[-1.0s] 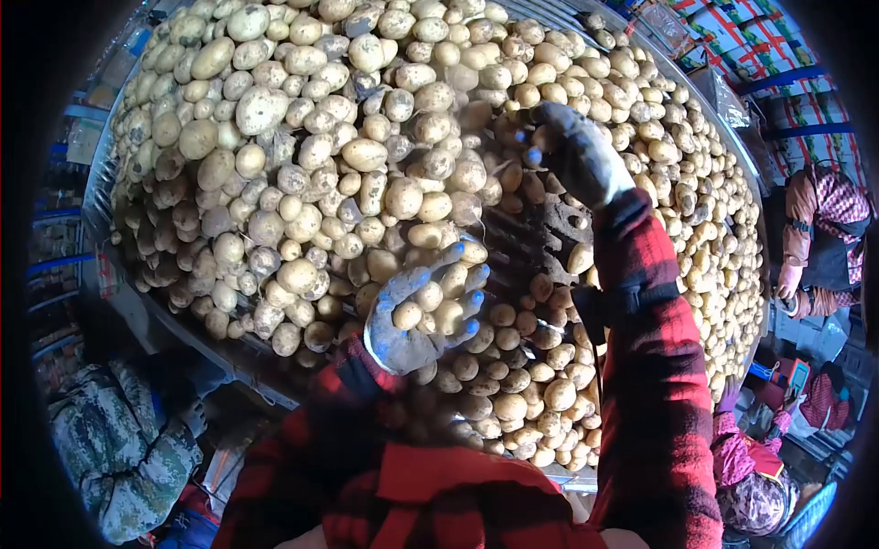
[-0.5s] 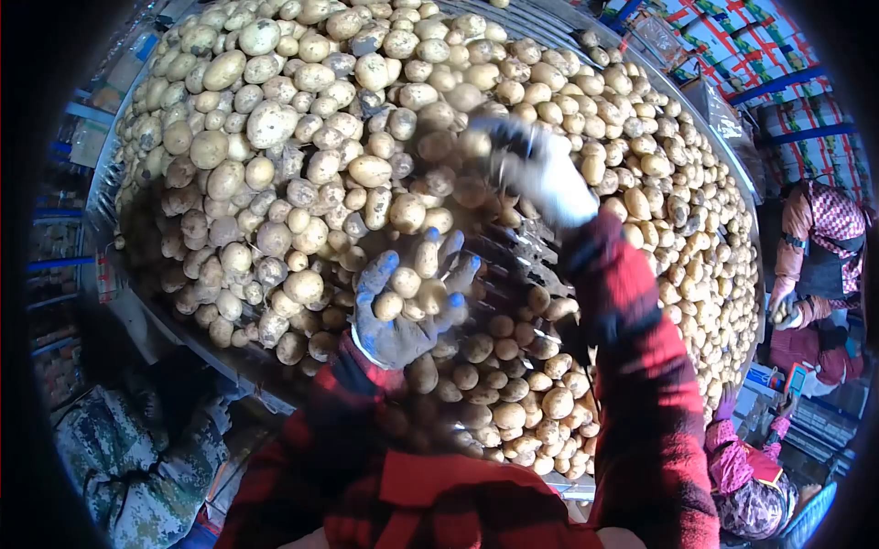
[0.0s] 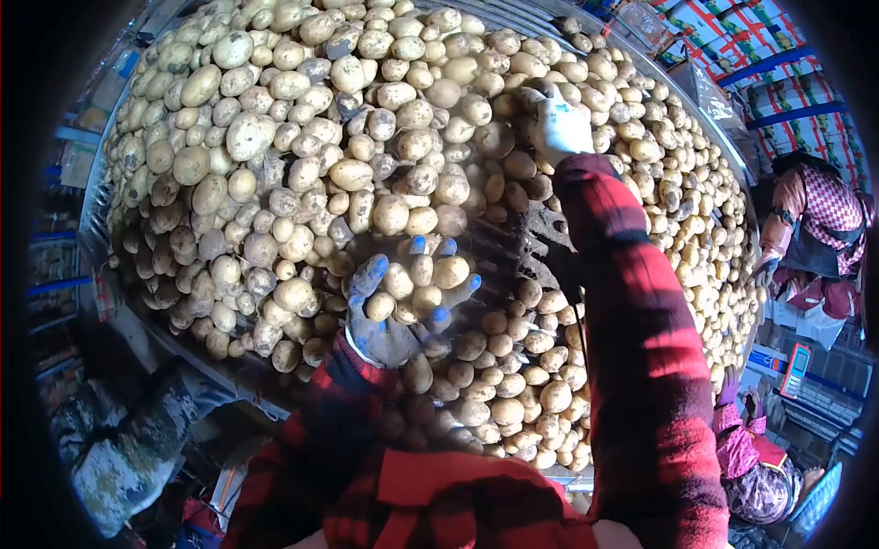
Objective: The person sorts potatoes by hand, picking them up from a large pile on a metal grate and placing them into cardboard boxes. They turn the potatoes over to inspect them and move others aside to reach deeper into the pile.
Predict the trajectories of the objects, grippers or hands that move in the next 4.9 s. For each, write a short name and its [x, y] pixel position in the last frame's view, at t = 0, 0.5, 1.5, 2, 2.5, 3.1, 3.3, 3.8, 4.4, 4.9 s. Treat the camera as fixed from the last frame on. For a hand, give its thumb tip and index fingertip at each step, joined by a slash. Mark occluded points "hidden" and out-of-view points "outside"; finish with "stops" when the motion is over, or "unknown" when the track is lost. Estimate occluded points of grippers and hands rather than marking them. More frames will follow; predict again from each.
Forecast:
handful of small potatoes: [416, 284] [468, 342] [577, 534] [615, 534] outside hidden hidden hidden hidden hidden
small yellow potato: [450, 272] [505, 337] [573, 539] [612, 537] outside hidden hidden hidden hidden hidden
left hand: [371, 257]/[423, 236] [438, 303]/[490, 291] [602, 519]/[598, 531] [638, 528]/[631, 529] [638, 547]/outside outside [578, 548]/[573, 544] [562, 482]/[571, 466] [514, 300]/[514, 264] [627, 339]/[627, 311]
right hand: [530, 118]/[527, 93] [581, 334]/[580, 315] outside [545, 529]/[553, 534] [540, 528]/[550, 532] [542, 524]/[543, 523] [554, 532]/[556, 525] [538, 529]/[556, 533] [556, 454]/[606, 440] [584, 416]/[629, 391]

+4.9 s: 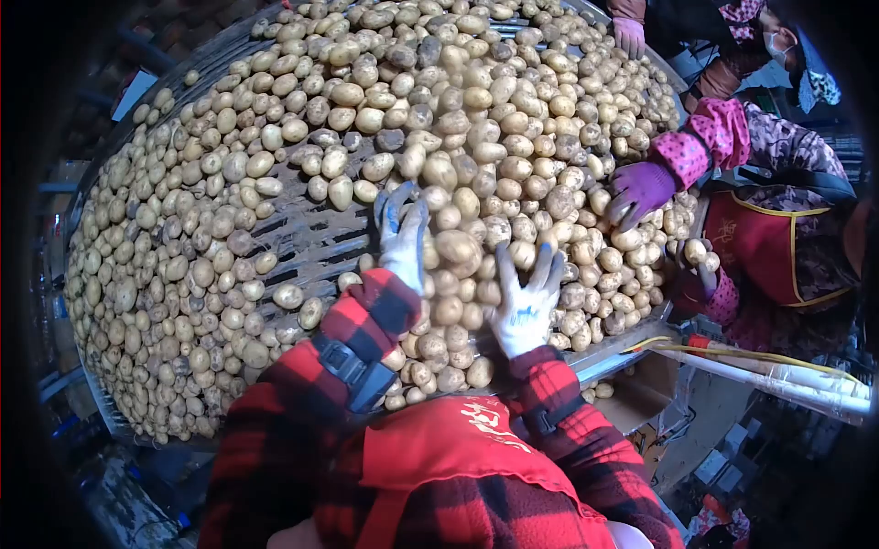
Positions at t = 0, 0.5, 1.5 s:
left hand: [423, 207]/[411, 182] [568, 102]/[548, 78] [350, 230]/[344, 202]
right hand: [486, 307]/[496, 251] [548, 131]/[585, 98] [550, 162]/[550, 135]

